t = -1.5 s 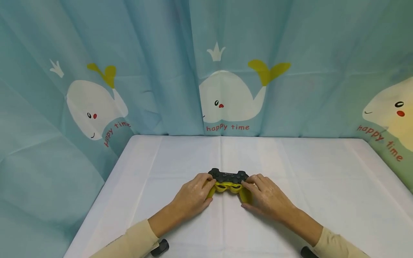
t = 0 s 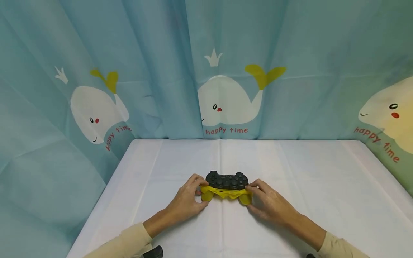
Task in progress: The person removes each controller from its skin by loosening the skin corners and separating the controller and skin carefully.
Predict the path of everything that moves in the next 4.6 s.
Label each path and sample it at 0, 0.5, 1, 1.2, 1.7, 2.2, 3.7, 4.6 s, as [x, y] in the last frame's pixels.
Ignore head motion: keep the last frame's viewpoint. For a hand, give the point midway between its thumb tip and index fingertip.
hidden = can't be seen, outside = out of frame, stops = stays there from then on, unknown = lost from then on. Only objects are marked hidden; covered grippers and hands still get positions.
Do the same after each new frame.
yellow silicone controller skin: [226, 193] [226, 196] [228, 193] [228, 194] [230, 187] [229, 190] [232, 185] [236, 188]
left hand: [209, 194] [206, 198] [208, 191] [209, 193] [210, 188] [208, 191] [215, 183] [222, 195]
right hand: [247, 198] [247, 201] [246, 198] [247, 198] [249, 187] [247, 195] [250, 188] [248, 189]

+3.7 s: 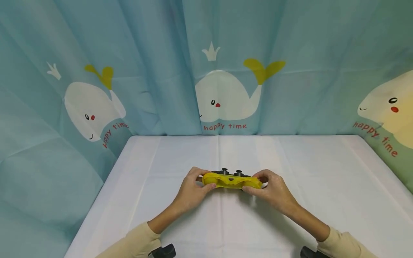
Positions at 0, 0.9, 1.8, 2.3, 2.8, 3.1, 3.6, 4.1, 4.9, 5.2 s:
black game controller: [231, 173] [230, 171] [239, 176] [239, 176] [236, 176] [235, 173] [231, 182] [225, 178] stops
yellow silicone controller skin: [231, 181] [235, 185] [243, 189] [244, 188] [242, 188] [240, 193] [244, 201] [237, 198] [225, 189] [231, 188]
left hand: [214, 180] [221, 192] [232, 177] [232, 177] [232, 177] [231, 174] [228, 183] [231, 195] [206, 177] [203, 177]
right hand: [249, 185] [247, 186] [253, 189] [254, 187] [257, 182] [251, 182] [251, 203] [241, 198] [253, 199] [262, 197]

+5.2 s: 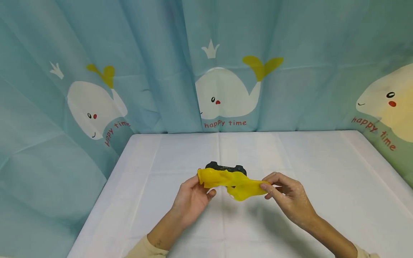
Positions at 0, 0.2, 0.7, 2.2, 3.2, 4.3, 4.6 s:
yellow silicone controller skin: [231, 182] [232, 190] [236, 199] [227, 195] [233, 202] [238, 201] [242, 203]
left hand: [204, 172] [209, 174] [227, 186] [206, 174] [223, 177] [211, 183] [212, 209]
right hand: [261, 191] [262, 193] [251, 196] [253, 193] [237, 204] [252, 192] [251, 192]

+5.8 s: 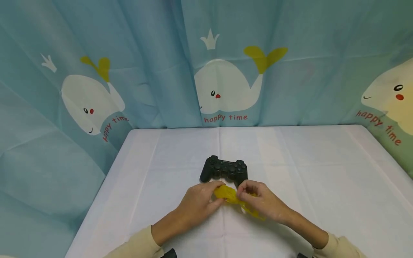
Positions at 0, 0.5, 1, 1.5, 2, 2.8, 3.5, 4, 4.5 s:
yellow silicone controller skin: [237, 199] [235, 217] [237, 217] [241, 213] [243, 208] [242, 204] [238, 201] [232, 207] [232, 209]
left hand: [225, 193] [221, 196] [222, 205] [227, 203] [227, 202] [227, 205] [224, 196] [212, 203] [212, 213]
right hand: [238, 196] [245, 208] [245, 207] [237, 196] [238, 195] [238, 185] [247, 183] [251, 209] [253, 205]

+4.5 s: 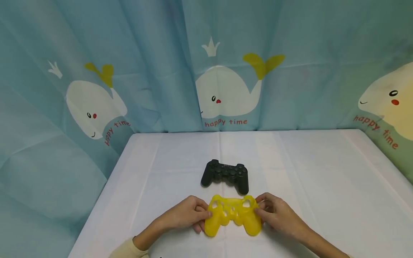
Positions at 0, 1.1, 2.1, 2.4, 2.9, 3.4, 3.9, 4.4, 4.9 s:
yellow silicone controller skin: [233, 212] [283, 187] [297, 185] [298, 186] [293, 187] stops
left hand: [213, 216] [262, 188] [276, 186] [277, 187] [260, 175] [208, 163] [208, 175] [208, 180] [208, 184]
right hand: [254, 208] [301, 175] [314, 174] [316, 174] [281, 170] [249, 174] [242, 180] stops

